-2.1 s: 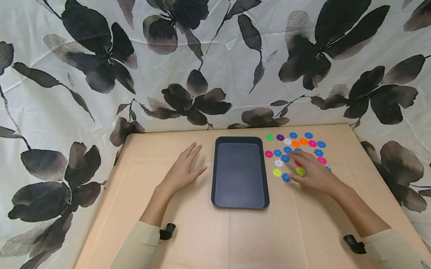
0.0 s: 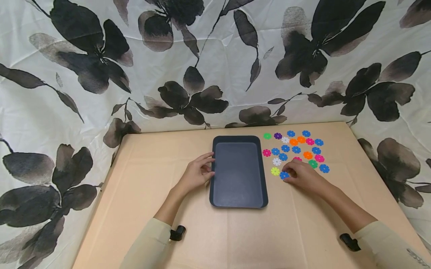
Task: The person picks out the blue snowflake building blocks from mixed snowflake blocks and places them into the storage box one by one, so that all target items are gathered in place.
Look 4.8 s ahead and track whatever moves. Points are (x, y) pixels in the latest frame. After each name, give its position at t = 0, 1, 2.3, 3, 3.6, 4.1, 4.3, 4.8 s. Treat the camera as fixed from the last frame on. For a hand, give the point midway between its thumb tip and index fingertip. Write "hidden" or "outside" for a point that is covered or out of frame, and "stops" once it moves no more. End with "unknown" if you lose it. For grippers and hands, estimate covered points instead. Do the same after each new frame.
blue snowflake block: (284, 175) (285, 175) (265, 162) (239, 172) (228, 184) (223, 189) (221, 192) (219, 194)
right hand: (283, 177) (285, 175) (266, 162) (238, 171) (226, 183) (221, 189) (219, 192) (218, 194)

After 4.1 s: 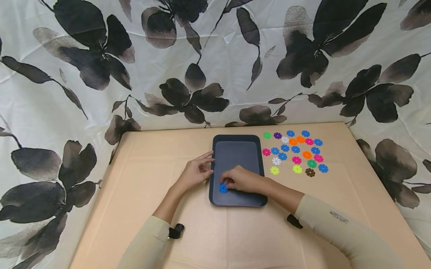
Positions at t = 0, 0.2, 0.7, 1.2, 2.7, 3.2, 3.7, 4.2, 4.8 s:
right hand: (222, 188) (219, 191) (218, 193) (218, 193) (275, 163) (308, 159) (321, 163) (323, 168) (324, 168)

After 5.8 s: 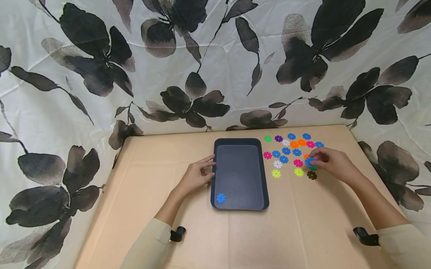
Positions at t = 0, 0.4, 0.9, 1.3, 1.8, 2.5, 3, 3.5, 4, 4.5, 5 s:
blue snowflake block: (310, 162) (293, 159) (267, 161) (251, 168) (235, 175) (226, 181) (223, 183) stops
right hand: (311, 162) (293, 159) (268, 161) (251, 167) (234, 174) (224, 181) (221, 182) (221, 184) (223, 184) (232, 174) (255, 165)

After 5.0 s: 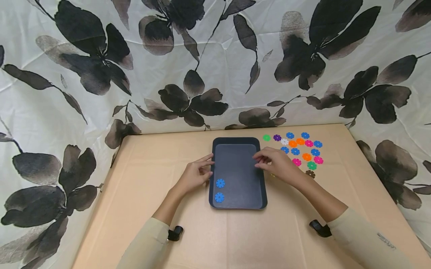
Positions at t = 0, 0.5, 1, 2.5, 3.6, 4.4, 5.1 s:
blue snowflake block: (282, 159) (282, 159) (282, 159) (283, 158) (252, 156) (229, 167) (223, 170)
right hand: (254, 164) (280, 159) (283, 158) (285, 157) (254, 156) (229, 165) (224, 168)

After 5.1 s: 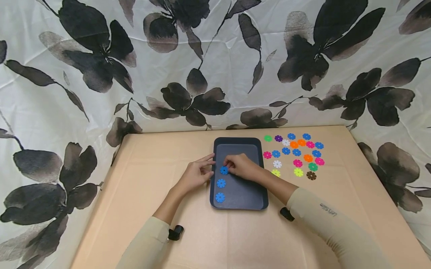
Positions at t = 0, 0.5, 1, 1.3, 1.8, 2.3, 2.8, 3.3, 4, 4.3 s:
right hand: (225, 168) (223, 168) (224, 169) (227, 166) (239, 160) (257, 154) (272, 153) (274, 153) stops

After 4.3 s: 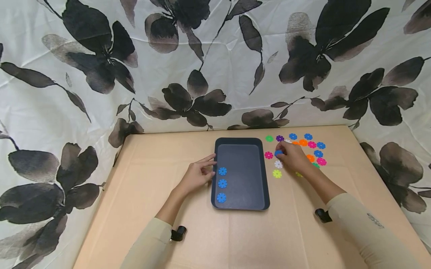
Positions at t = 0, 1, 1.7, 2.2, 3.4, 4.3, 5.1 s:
blue snowflake block: (278, 153) (268, 155) (243, 160) (233, 158) (223, 163) stops
right hand: (277, 154) (266, 153) (241, 159) (231, 157) (222, 162) (223, 162) (240, 156)

